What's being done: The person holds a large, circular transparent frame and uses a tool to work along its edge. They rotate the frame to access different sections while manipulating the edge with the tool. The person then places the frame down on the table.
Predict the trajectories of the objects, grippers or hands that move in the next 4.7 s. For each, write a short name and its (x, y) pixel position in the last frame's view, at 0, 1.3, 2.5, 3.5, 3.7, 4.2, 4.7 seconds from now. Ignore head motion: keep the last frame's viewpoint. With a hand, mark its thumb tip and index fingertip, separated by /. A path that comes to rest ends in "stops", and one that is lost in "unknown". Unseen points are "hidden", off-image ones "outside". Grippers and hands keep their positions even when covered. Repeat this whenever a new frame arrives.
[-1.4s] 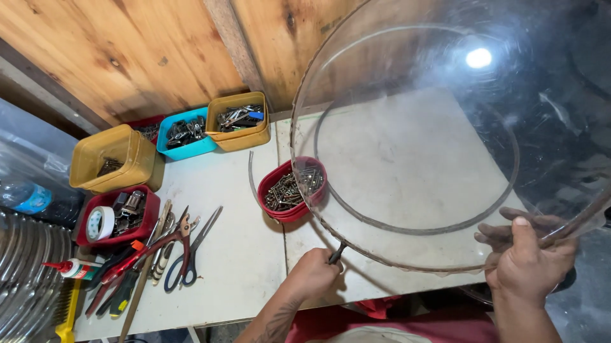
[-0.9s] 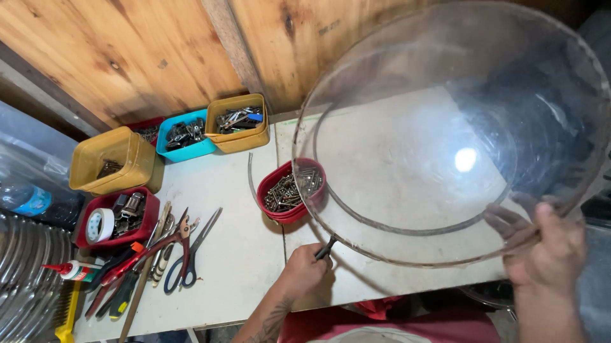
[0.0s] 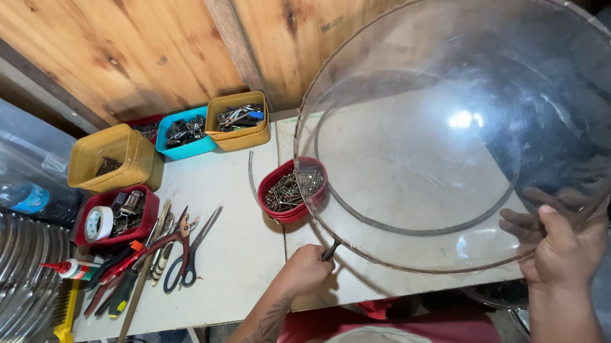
large round transparent drumhead: (463, 131) (472, 119) (470, 124) (469, 123) (469, 122) (471, 103) (471, 119)
small black cutting pliers: (328, 252) (333, 254) (336, 259) (335, 268) (338, 264) (341, 258) (335, 267)
left hand: (327, 266)/(327, 273) (325, 271)/(324, 272) (334, 273)/(336, 280) (341, 278)/(342, 285) (344, 277)/(348, 281) (339, 274)/(337, 277) (335, 280)/(345, 281)
right hand: (541, 208)/(564, 197) (545, 215)/(563, 207) stops

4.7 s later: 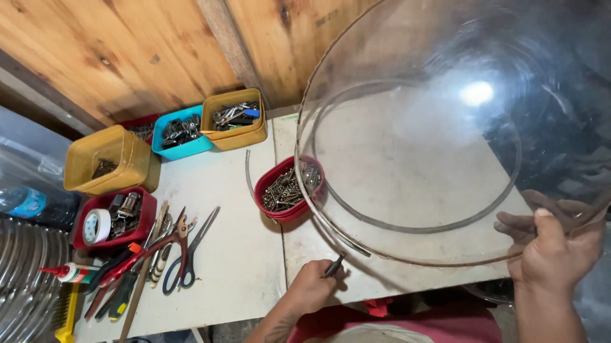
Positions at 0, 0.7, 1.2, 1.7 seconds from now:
large round transparent drumhead: (470, 114) (468, 143) (496, 174) (492, 198)
small black cutting pliers: (333, 267) (322, 261) stops
open silver metal hoop: (449, 157) (421, 167) (404, 163) (404, 163)
left hand: (334, 280)/(343, 281) (319, 275)/(318, 272) (299, 236)/(297, 232) (257, 188)/(261, 195)
right hand: (542, 214)/(563, 205) (555, 215)/(574, 206) (585, 240)/(595, 226) (584, 261)/(560, 253)

